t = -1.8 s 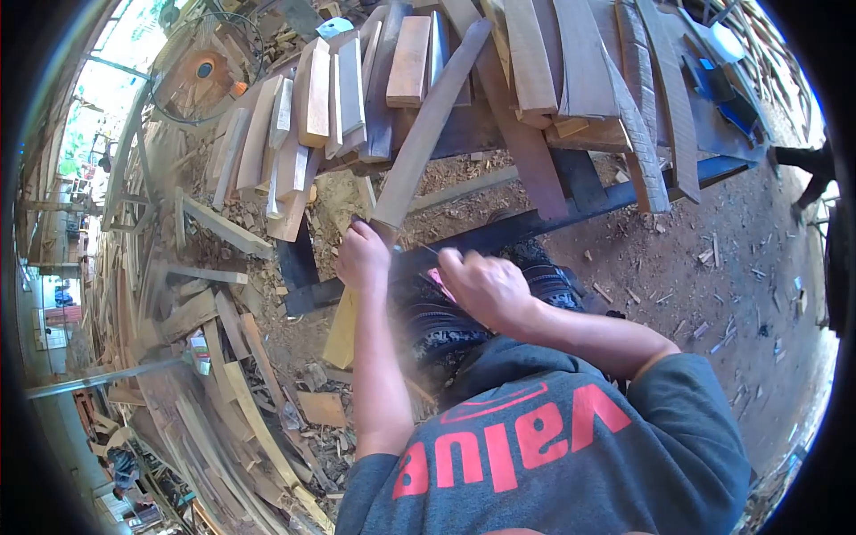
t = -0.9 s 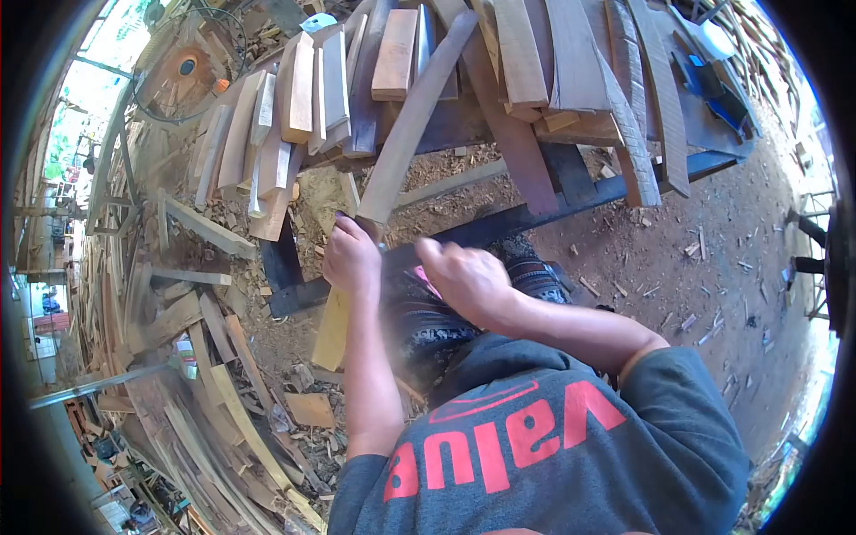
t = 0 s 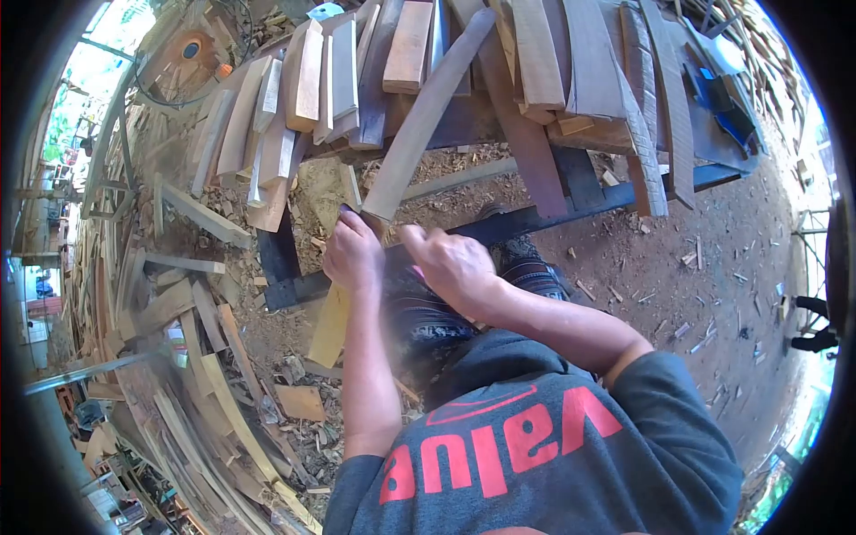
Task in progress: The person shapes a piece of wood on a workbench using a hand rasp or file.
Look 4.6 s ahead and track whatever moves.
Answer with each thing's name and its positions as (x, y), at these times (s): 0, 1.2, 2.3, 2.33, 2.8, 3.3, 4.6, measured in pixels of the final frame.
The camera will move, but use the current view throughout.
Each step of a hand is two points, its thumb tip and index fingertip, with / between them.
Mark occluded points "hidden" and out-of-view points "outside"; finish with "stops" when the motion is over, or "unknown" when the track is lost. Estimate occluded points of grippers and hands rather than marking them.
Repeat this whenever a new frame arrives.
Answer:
long tapered wooden piece: (381, 205) (384, 204) (384, 206) (385, 205) (384, 204) (392, 195) (398, 196)
long metal hand rasp: (381, 221) (395, 232) (381, 222) (390, 226) (398, 229) (388, 205) (406, 216)
left hand: (346, 206)/(352, 232) (347, 207)/(357, 239) (346, 210)/(359, 242) (347, 210)/(359, 242) (346, 206)/(356, 239) (395, 213)/(362, 212) (388, 231)/(373, 224)
right hand: (434, 253)/(431, 243) (434, 267)/(438, 252) (418, 265)/(427, 243) (425, 270)/(435, 249) (439, 262)/(438, 246) (464, 244)/(459, 233) (469, 260)/(464, 249)

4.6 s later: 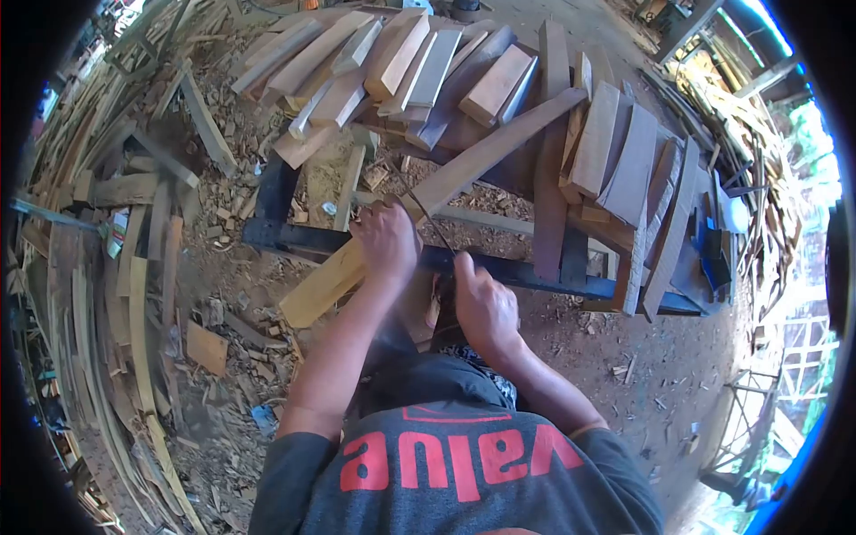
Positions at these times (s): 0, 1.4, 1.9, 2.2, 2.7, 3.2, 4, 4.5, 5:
long tapered wooden piece: (424, 199) (423, 201) (417, 190) (419, 193) (411, 185) (411, 192) stops
long metal hand rasp: (429, 219) (488, 243) (424, 213) (424, 217) (419, 209) (416, 206) (431, 224) (439, 230) (425, 214)
left hand: (399, 224)/(389, 211) (409, 224)/(391, 209) (415, 218)/(380, 189) (411, 238)/(396, 219) (400, 211)/(376, 199) (400, 215)/(382, 211) (414, 221)/(390, 214) stops
right hand: (464, 282)/(465, 271) (513, 323)/(520, 323) (459, 271)/(471, 273) (457, 270)/(466, 273) (452, 261)/(455, 257) (448, 258)/(451, 251) (460, 269)/(464, 262) (462, 267)/(465, 263) (450, 256)/(451, 249)

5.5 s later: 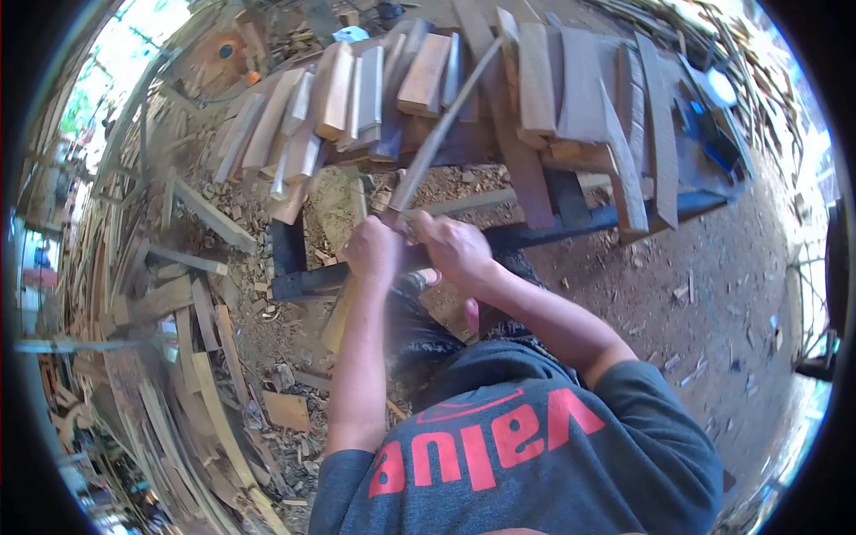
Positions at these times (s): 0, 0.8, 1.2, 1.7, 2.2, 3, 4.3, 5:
left hand: (400, 225)/(386, 235) (385, 227)/(383, 233) (386, 224)/(383, 233) (380, 228)/(381, 233) (391, 226)/(381, 231) stops
right hand: (436, 239)/(436, 232) (434, 238)/(439, 235) (438, 237)/(440, 234) (456, 250)/(459, 245) (454, 250)/(461, 247) (459, 251)/(463, 249) (442, 241)/(445, 239) (453, 250)/(462, 248)

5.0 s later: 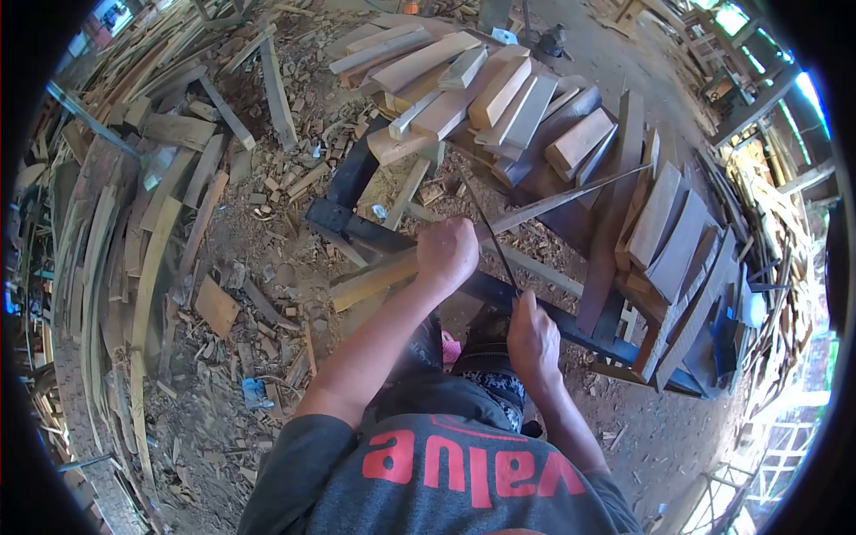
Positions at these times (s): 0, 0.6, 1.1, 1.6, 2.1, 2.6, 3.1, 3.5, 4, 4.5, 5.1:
long metal hand rasp: (496, 245) (483, 219) (498, 248) (505, 262) (501, 242) (498, 239) (511, 266) (511, 269) (514, 278) (509, 259) (507, 258)
left hand: (470, 239)/(459, 240) (472, 241)/(460, 243) (473, 240)/(460, 242) (478, 238)/(463, 241) (479, 243)/(462, 242) (479, 247)/(459, 239) stops
right hand: (514, 302)/(521, 305) (507, 280)/(514, 283) (519, 304)/(523, 304) (517, 308)/(523, 303) (510, 290)/(515, 283) (510, 285)/(515, 281) (521, 309)/(525, 304) (516, 315)/(526, 304) (518, 324)/(528, 314) (511, 305)/(521, 298) (507, 306)/(520, 295)

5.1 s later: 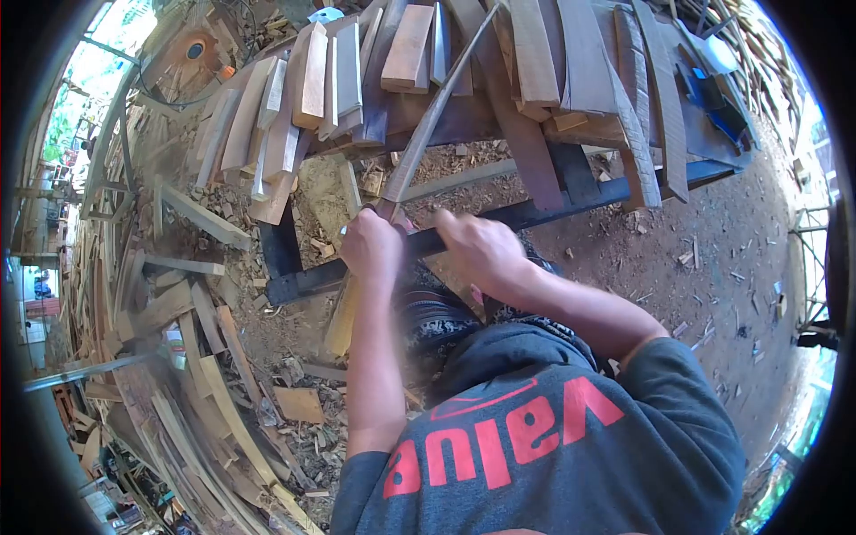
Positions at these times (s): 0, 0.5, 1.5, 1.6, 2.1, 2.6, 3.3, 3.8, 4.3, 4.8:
long metal hand rasp: (415, 211) (437, 222) (431, 216) (432, 215) (406, 204) (397, 201) (419, 205) (392, 200) (382, 197) (385, 201)
right hand: (452, 248)/(453, 231) (478, 257)/(479, 244) (463, 259)/(470, 237) (468, 254)/(473, 237) (449, 237)/(449, 225) (440, 229)/(440, 221) (460, 234)/(460, 230) (434, 222)/(435, 217) stops

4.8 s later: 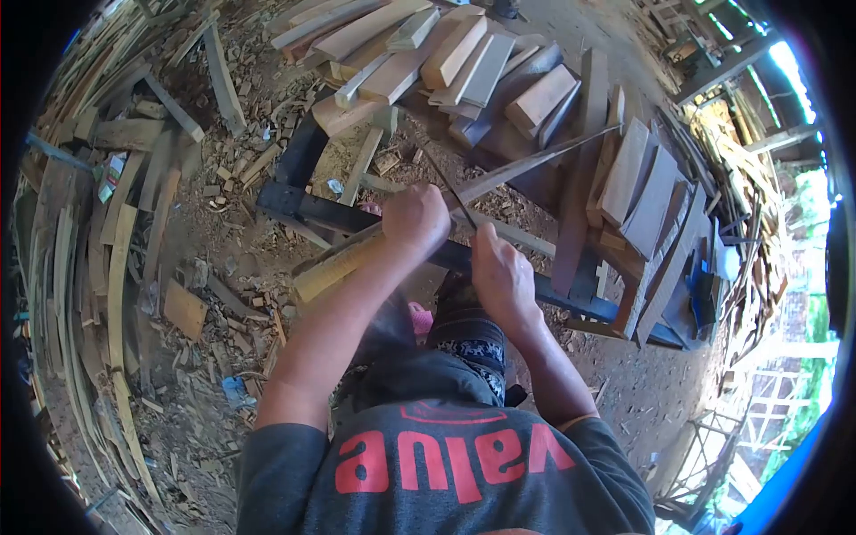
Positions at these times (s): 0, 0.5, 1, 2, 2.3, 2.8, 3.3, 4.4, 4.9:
long metal hand rasp: (455, 197) (461, 204) (444, 180) (451, 192) (439, 170) (453, 193) (462, 207) (445, 179) (499, 258)
left hand: (444, 207)/(426, 206) (432, 201)/(423, 204) (430, 202)/(424, 204) (429, 201)/(422, 200) (429, 202)/(422, 202) (428, 202)/(420, 201) (427, 202)/(419, 202) (431, 203)/(421, 201) (448, 217)/(424, 189)
right hand: (482, 244)/(486, 244) (492, 268)/(501, 273) (482, 254)/(489, 256) (487, 261)/(495, 263) (473, 240)/(482, 243) (485, 258)/(491, 257) (497, 277)/(502, 275) (473, 241)/(478, 238) (536, 335)/(544, 337)

